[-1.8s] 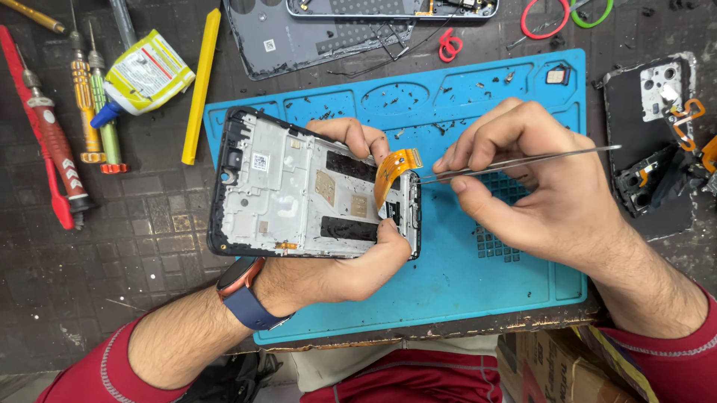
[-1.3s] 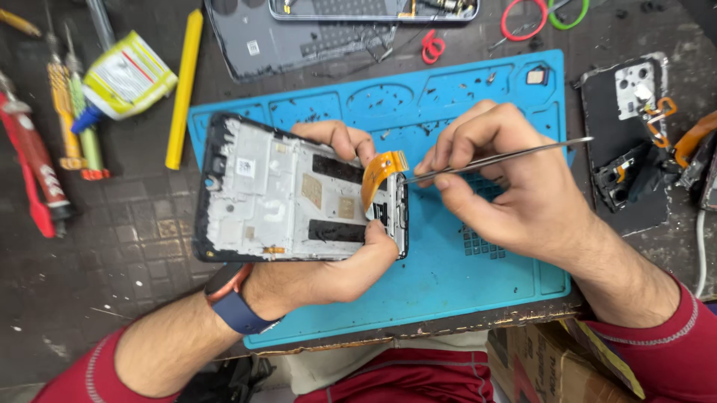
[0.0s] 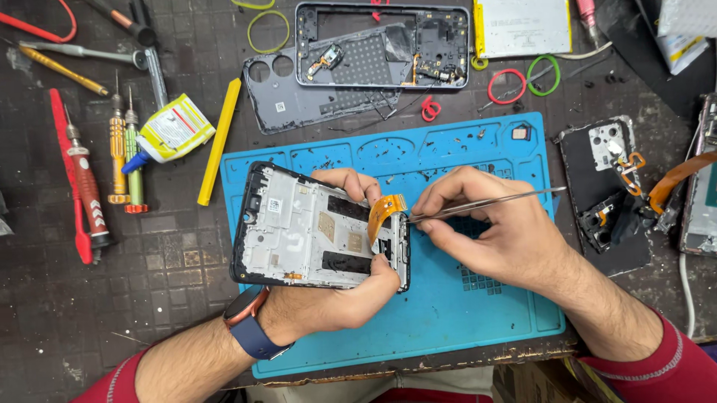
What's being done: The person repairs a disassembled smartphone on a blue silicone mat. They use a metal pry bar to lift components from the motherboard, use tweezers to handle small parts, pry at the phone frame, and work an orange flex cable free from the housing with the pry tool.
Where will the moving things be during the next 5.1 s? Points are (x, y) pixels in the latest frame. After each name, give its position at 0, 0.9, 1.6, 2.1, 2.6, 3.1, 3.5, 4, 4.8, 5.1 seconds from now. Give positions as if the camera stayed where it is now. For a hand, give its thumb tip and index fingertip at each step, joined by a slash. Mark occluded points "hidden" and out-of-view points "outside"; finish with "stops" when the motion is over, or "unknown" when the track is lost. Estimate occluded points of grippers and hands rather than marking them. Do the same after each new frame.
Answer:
smartphone screen assembly with orange flex cable: (322, 229) (326, 233) (324, 231) (324, 221) (328, 216) (328, 213) (331, 212) (329, 210) (324, 210) (322, 209)
long metal tweezers: (488, 203) (480, 204) (479, 188) (472, 182) (467, 178) (465, 180) (465, 179) (467, 179) (478, 176) (488, 175)
left hand: (382, 260)/(362, 196) (379, 261)/(362, 197) (377, 256)/(361, 195) (367, 256)/(380, 187) (371, 256)/(386, 182) (378, 252)/(392, 197) (377, 256)/(388, 183) (381, 249)/(388, 185) (368, 250)/(387, 207) (366, 248)/(384, 181)
right hand: (428, 228)/(434, 211) (426, 227)/(430, 215) (433, 219)/(430, 201) (436, 220)/(431, 216) (429, 215)/(428, 210) (428, 219)/(432, 216) (427, 219)/(433, 216) (427, 221)/(432, 216) (435, 214)/(439, 209) (440, 213)/(442, 206)

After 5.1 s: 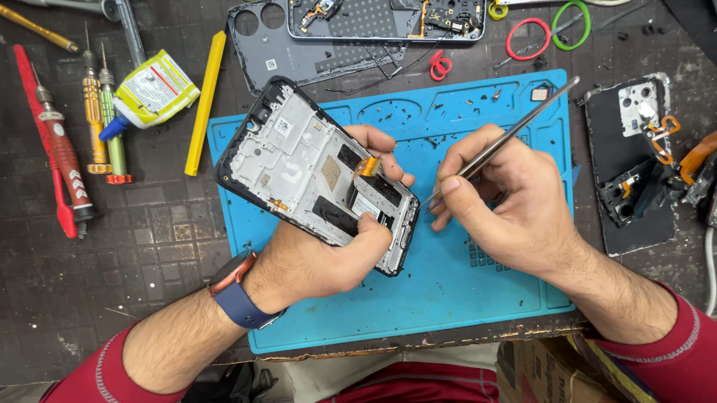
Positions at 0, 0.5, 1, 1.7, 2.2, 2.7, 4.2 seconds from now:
smartphone screen assembly with orange flex cable: (319, 179) (316, 177) (365, 171) (403, 214) (406, 235) (421, 216) (415, 247)
long metal tweezers: (501, 141) (530, 154) (528, 134) (540, 137) (528, 154) (537, 122) (434, 192)
left hand: (367, 221)/(386, 148) (364, 213)/(382, 132) (392, 202)/(396, 148) (412, 217)/(410, 161) (419, 250)/(410, 214) (412, 234)/(409, 170) (412, 223)/(401, 203)
right hand: (447, 183)/(449, 175) (509, 182)/(480, 184) (509, 160)/(490, 176) (519, 168)/(497, 183) (475, 175)/(474, 153) (487, 151)/(488, 142) (436, 205)/(435, 185)

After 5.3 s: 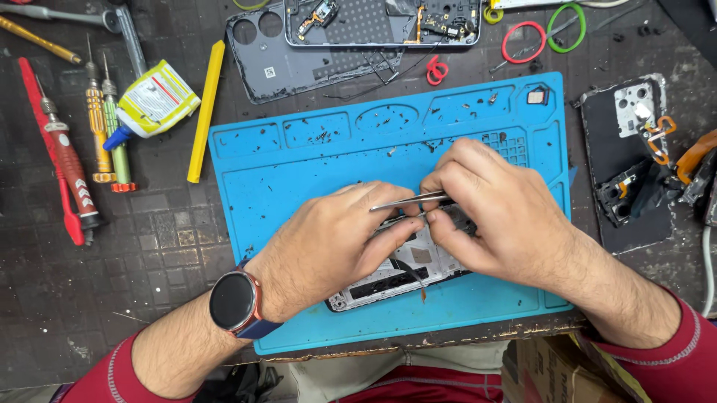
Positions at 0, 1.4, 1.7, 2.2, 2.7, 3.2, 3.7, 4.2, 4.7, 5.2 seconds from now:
smartphone screen assembly with orange flex cable: (412, 255) (408, 253) (404, 249) (413, 204) (409, 207) (412, 221) stops
long metal tweezers: (423, 198) (423, 195) (427, 193) (630, 155) (578, 206) (566, 208) (566, 204) (564, 200) stops
left hand: (413, 233)/(404, 209) (412, 232)/(403, 204) (399, 242)/(395, 190) (395, 229)/(383, 194) (390, 226)/(391, 208) (398, 231)/(395, 209) stops
right hand: (435, 216)/(438, 194) (433, 212)/(436, 192) (439, 210)/(439, 188) (600, 179)/(571, 150) (515, 238)/(509, 200) (504, 233)/(502, 199) (504, 225)/(503, 197) (503, 222)/(503, 197) stops

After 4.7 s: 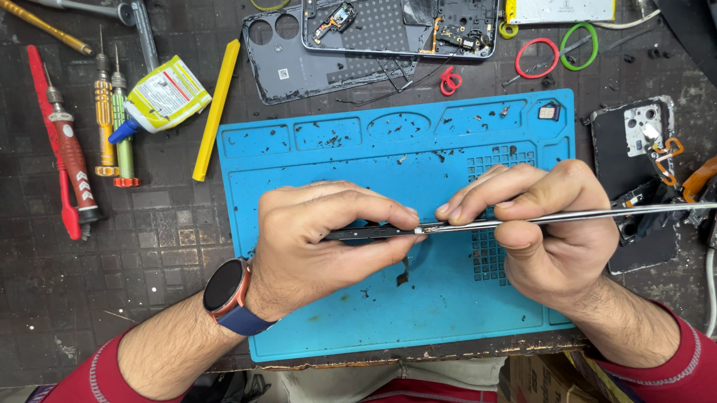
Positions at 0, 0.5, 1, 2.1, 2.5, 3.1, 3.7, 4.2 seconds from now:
smartphone screen assembly with orange flex cable: (420, 231) (420, 233) (420, 233) (421, 234) (421, 233) (423, 221) (428, 208) (420, 207)
long metal tweezers: (575, 215) (574, 215) (574, 216) (576, 215) (575, 215) (590, 197) (610, 163) (602, 157)
left hand: (409, 236)/(405, 217) (409, 239)/(405, 220) (407, 239)/(404, 220) (407, 240)/(404, 222) (409, 239)/(403, 220) (405, 232)/(400, 206) (405, 218)/(397, 193) (395, 218)/(387, 198)
right hand: (511, 236)/(511, 209) (509, 234)/(509, 209) (506, 235)/(510, 211) (504, 234)/(508, 210) (504, 234)/(509, 211) (529, 225)/(523, 192) (560, 185)/(566, 157) (537, 177)/(536, 153)

